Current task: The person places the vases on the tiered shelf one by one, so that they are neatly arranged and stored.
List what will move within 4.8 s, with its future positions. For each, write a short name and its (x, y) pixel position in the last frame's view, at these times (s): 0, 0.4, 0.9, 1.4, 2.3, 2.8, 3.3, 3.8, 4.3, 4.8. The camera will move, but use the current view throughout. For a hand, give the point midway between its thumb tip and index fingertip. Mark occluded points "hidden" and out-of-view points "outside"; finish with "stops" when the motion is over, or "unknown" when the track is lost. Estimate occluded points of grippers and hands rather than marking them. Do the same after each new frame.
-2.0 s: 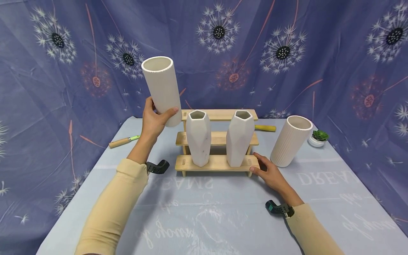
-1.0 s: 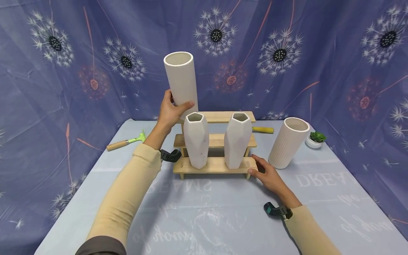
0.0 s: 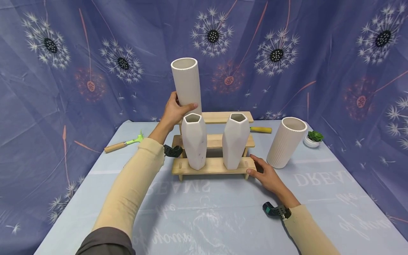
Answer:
left hand: (189, 97) (191, 97) (191, 97) (192, 97) (184, 100) (175, 107) (169, 118) (166, 130) (166, 147) (172, 159)

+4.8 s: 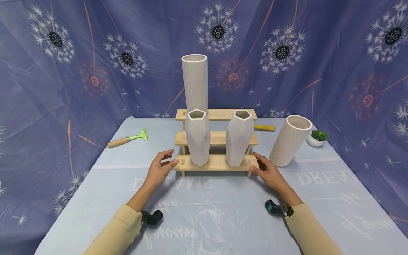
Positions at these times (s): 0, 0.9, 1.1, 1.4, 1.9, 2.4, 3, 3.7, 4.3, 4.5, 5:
left hand: (175, 156) (182, 160) stops
right hand: (253, 161) (252, 161) (253, 161) (253, 161) (258, 162) (272, 163) (287, 163) (294, 158) (292, 153) stops

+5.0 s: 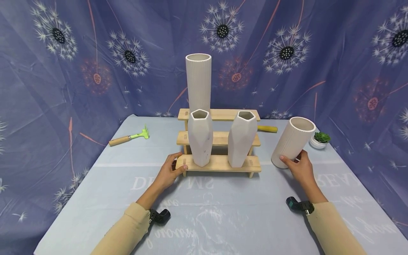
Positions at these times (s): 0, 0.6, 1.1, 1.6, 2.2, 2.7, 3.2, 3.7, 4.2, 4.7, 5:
white ribbed cylindrical vase: (293, 142) (292, 142) (293, 142) (294, 136) (295, 122) (293, 110) (287, 97) (276, 91) (265, 87) (254, 86) (251, 86)
right hand: (292, 153) (290, 152) (291, 152) (291, 147) (291, 134) (288, 121) (280, 107) (270, 103) (260, 99) (251, 98) (248, 98)

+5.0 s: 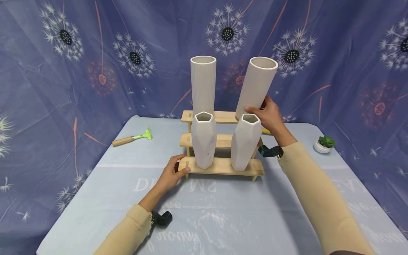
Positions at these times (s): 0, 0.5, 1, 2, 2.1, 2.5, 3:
white ribbed cylindrical vase: (256, 89) (253, 88) (249, 88) stops
left hand: (187, 162) (186, 162) (186, 162) (187, 162) (187, 162) (185, 161) (177, 156)
right hand: (252, 100) (250, 100) (248, 101) (247, 101) (248, 102) (253, 104) (265, 113)

